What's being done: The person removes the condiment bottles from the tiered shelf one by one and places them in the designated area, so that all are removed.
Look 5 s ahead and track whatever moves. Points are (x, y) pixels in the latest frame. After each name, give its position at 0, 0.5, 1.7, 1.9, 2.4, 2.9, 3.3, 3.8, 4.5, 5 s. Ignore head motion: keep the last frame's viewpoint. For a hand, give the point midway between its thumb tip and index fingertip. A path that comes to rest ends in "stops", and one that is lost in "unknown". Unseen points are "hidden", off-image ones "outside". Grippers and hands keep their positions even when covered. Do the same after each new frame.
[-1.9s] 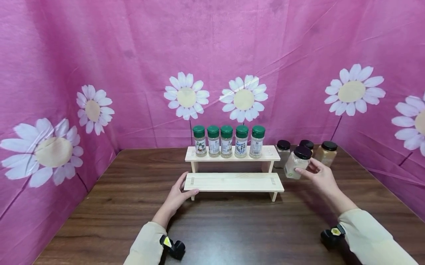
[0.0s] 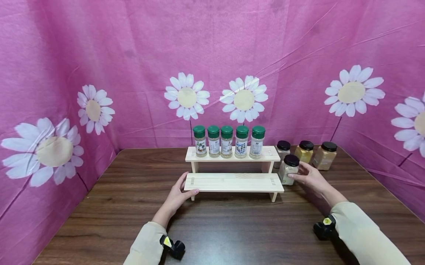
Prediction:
green-capped spice bottle with pale label: (257, 142) (257, 142) (257, 143) (257, 142) (270, 138) (308, 134) (319, 149) (314, 163) (311, 169) (310, 169)
right hand: (297, 169) (303, 155) (261, 138) (261, 138) (275, 135) (313, 132) (325, 146) (321, 160) (321, 167) (321, 161)

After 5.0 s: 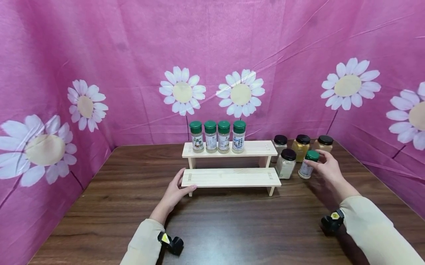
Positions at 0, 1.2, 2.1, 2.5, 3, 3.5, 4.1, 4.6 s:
green-capped spice bottle with blue lettering: (238, 137) (238, 137) (238, 137) (241, 136) (264, 129) (303, 126) (334, 135) (336, 149)
right hand: (318, 156) (275, 127) (242, 134) (245, 133) (267, 125) (308, 123) (340, 134) (342, 149)

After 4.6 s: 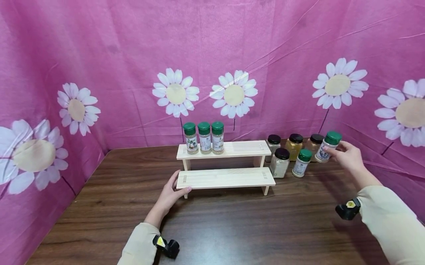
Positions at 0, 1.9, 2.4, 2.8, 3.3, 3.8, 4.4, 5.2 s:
green-capped spice bottle with blue lettering: (327, 147) hidden (325, 162) stops

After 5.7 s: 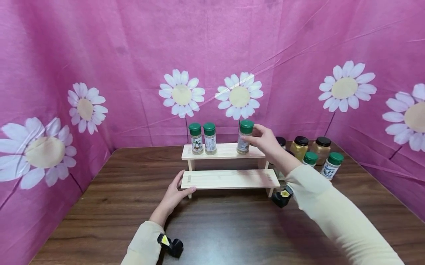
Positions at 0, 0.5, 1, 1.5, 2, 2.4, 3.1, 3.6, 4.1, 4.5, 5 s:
green-capped bottle of tan spice: (245, 137) (266, 140) (285, 151) (297, 167) (293, 178) stops
right hand: (248, 132) (269, 136) (290, 147) (303, 166) (299, 175) (299, 182) (300, 178) (301, 160) (272, 137) (244, 128) (219, 129)

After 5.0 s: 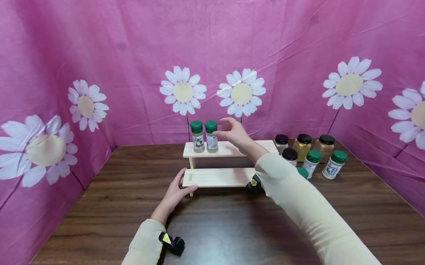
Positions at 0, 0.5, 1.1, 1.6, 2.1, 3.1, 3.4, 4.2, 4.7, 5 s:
green-capped spice bottle with white label: (212, 136) (212, 136) (221, 136) (244, 133) (276, 134) (330, 158) (330, 168) (327, 181) stops
right hand: (221, 127) (213, 131) (223, 130) (248, 127) (281, 127) (341, 155) (340, 164) (338, 176) stops

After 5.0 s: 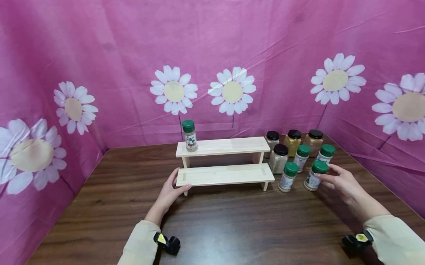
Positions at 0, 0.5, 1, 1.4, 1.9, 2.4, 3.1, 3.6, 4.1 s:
right hand: (327, 171) (324, 151) (299, 126) (268, 118) (233, 117) (211, 121) (193, 130) stops

